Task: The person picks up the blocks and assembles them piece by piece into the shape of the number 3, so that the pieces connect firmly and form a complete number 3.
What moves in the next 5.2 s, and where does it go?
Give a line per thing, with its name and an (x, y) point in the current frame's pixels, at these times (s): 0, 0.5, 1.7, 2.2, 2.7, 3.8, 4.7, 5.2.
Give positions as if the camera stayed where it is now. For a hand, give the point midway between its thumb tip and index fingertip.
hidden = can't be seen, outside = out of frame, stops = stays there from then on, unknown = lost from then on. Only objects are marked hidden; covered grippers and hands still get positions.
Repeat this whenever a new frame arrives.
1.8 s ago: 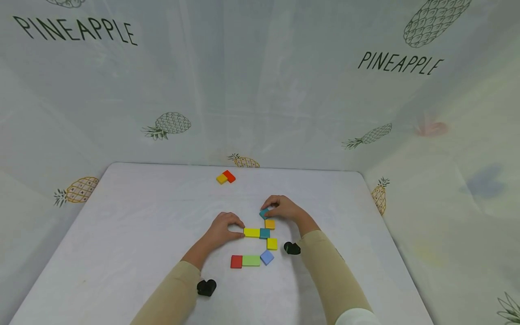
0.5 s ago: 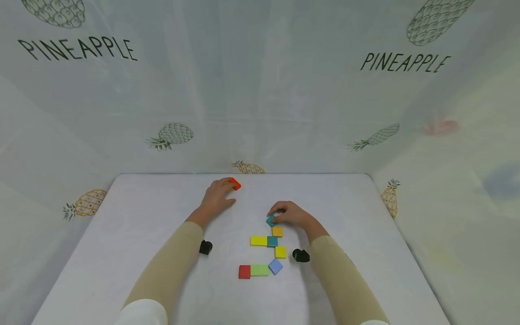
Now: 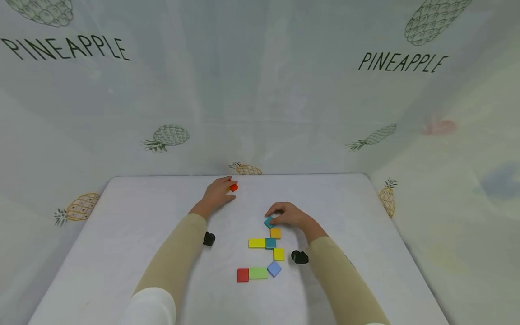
red-orange rectangular block: (233, 187) (234, 191) (253, 212) (256, 218) stops
left hand: (235, 191) (237, 194) (258, 217) (260, 223) (255, 222) (248, 220) stops

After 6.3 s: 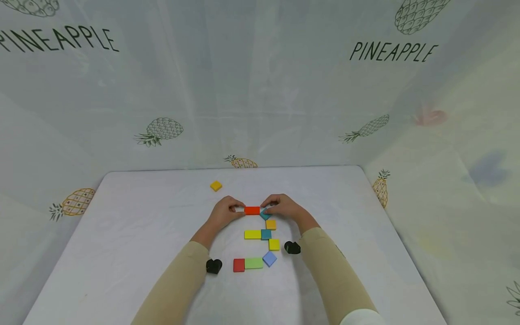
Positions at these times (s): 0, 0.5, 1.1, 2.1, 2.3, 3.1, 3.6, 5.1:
yellow-orange square block: (216, 185) (216, 185) (216, 185) (216, 185) (216, 185) (219, 186) (229, 195) (239, 210)
left hand: (245, 212) (245, 212) (245, 212) (218, 191) (217, 187) (217, 190) (229, 199) (238, 213)

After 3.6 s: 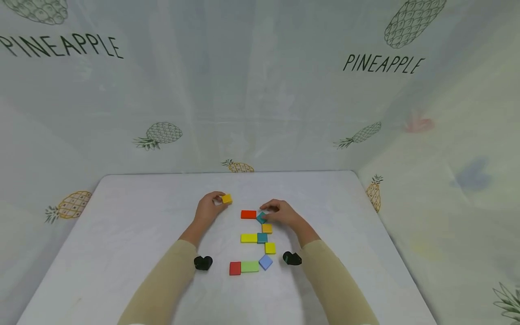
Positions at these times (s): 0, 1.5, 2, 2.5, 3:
yellow-orange square block: (227, 199) (236, 213) stops
left hand: (226, 202) (235, 216) (235, 216) (236, 216) (231, 216)

